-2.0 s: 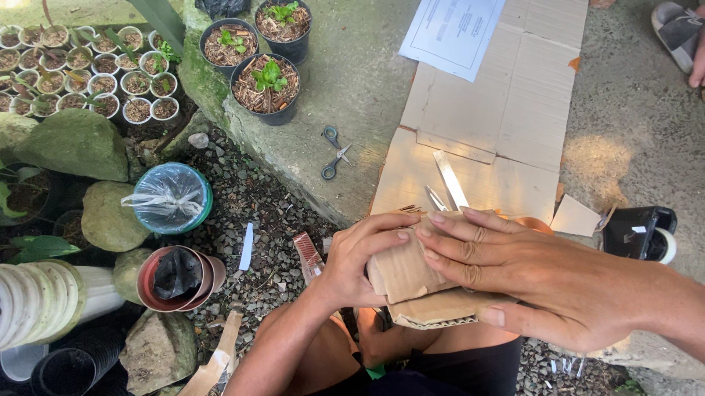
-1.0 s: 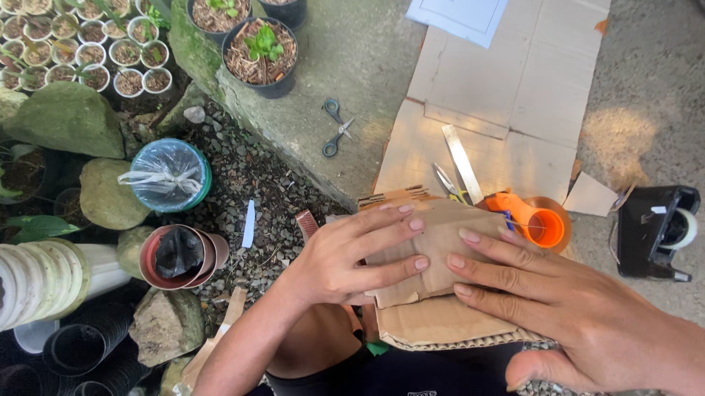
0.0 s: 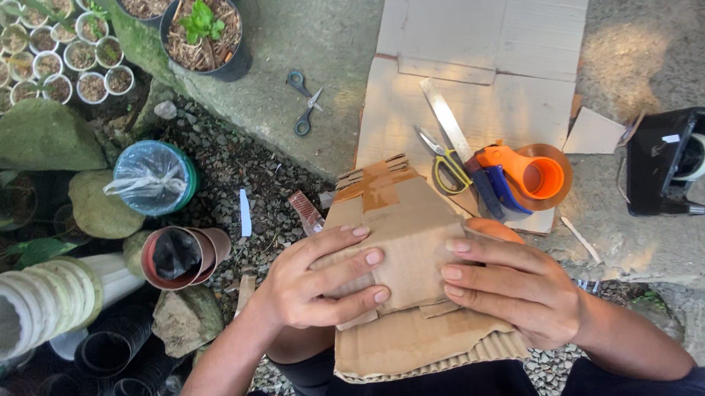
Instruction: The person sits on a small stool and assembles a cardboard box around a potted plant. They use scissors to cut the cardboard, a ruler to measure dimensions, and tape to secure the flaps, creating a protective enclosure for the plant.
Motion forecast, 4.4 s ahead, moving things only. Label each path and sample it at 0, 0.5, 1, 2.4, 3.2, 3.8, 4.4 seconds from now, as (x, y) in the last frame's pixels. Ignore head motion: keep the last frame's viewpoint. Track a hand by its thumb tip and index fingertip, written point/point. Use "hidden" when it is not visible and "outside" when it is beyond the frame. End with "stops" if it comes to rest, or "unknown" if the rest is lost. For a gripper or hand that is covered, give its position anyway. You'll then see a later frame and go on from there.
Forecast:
folded brown cardboard box: (410, 270) (415, 269) (413, 267) (421, 253) (397, 225) (401, 191) (398, 191)
left hand: (367, 291)/(377, 292) (362, 295)/(350, 300) (370, 295)/(372, 312) (374, 358)/(399, 257) (372, 248)/(364, 191) (382, 244)/(360, 198) (374, 186)/(377, 165)
right hand: (476, 313)/(454, 280) (487, 303)/(476, 271) (482, 301)/(470, 272) (478, 261)/(468, 236) (453, 290)/(439, 237) (442, 272)/(404, 231) (425, 243)/(401, 194)

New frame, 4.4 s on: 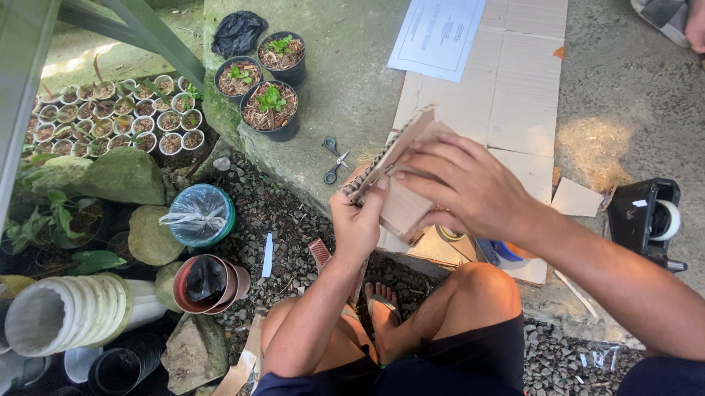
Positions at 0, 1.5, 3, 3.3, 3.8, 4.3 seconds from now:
folded brown cardboard box: (402, 181) (415, 179) (400, 167) (403, 172) (429, 185) (442, 194)
metal ruler: (451, 160) (451, 160) (451, 160) (465, 158) (469, 185) (529, 196)
left hand: (384, 180)/(388, 166) (403, 194)/(399, 167) (382, 184)/(372, 168) (381, 186)/(372, 169) (409, 194)/(401, 177) (419, 205)/(416, 169)
right hand: (421, 223)/(401, 174) (419, 227)/(414, 178) (508, 188)/(512, 181) (478, 176)/(486, 163) (458, 172)/(465, 171) (557, 201)/(551, 172)

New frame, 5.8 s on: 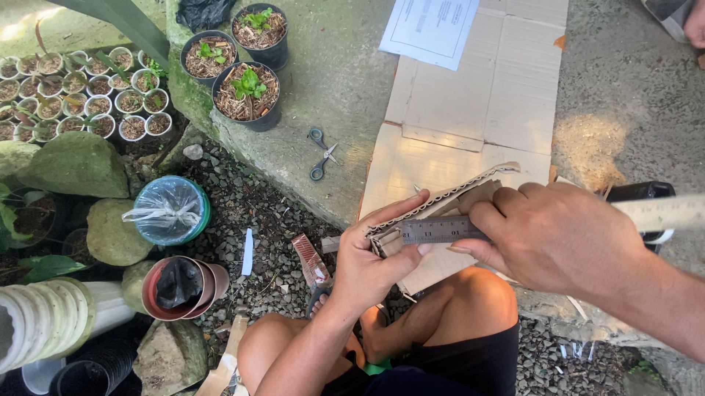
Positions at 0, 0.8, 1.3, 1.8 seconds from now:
metal ruler: (551, 221) (587, 220) (594, 226) (610, 207)
left hand: (419, 251)/(421, 199) (416, 243)/(411, 203) (412, 243)/(411, 208) (409, 241)/(403, 207)
right hand: (467, 253)/(499, 218) (482, 242)/(530, 216) (489, 245)/(537, 222) (496, 228)/(553, 211)

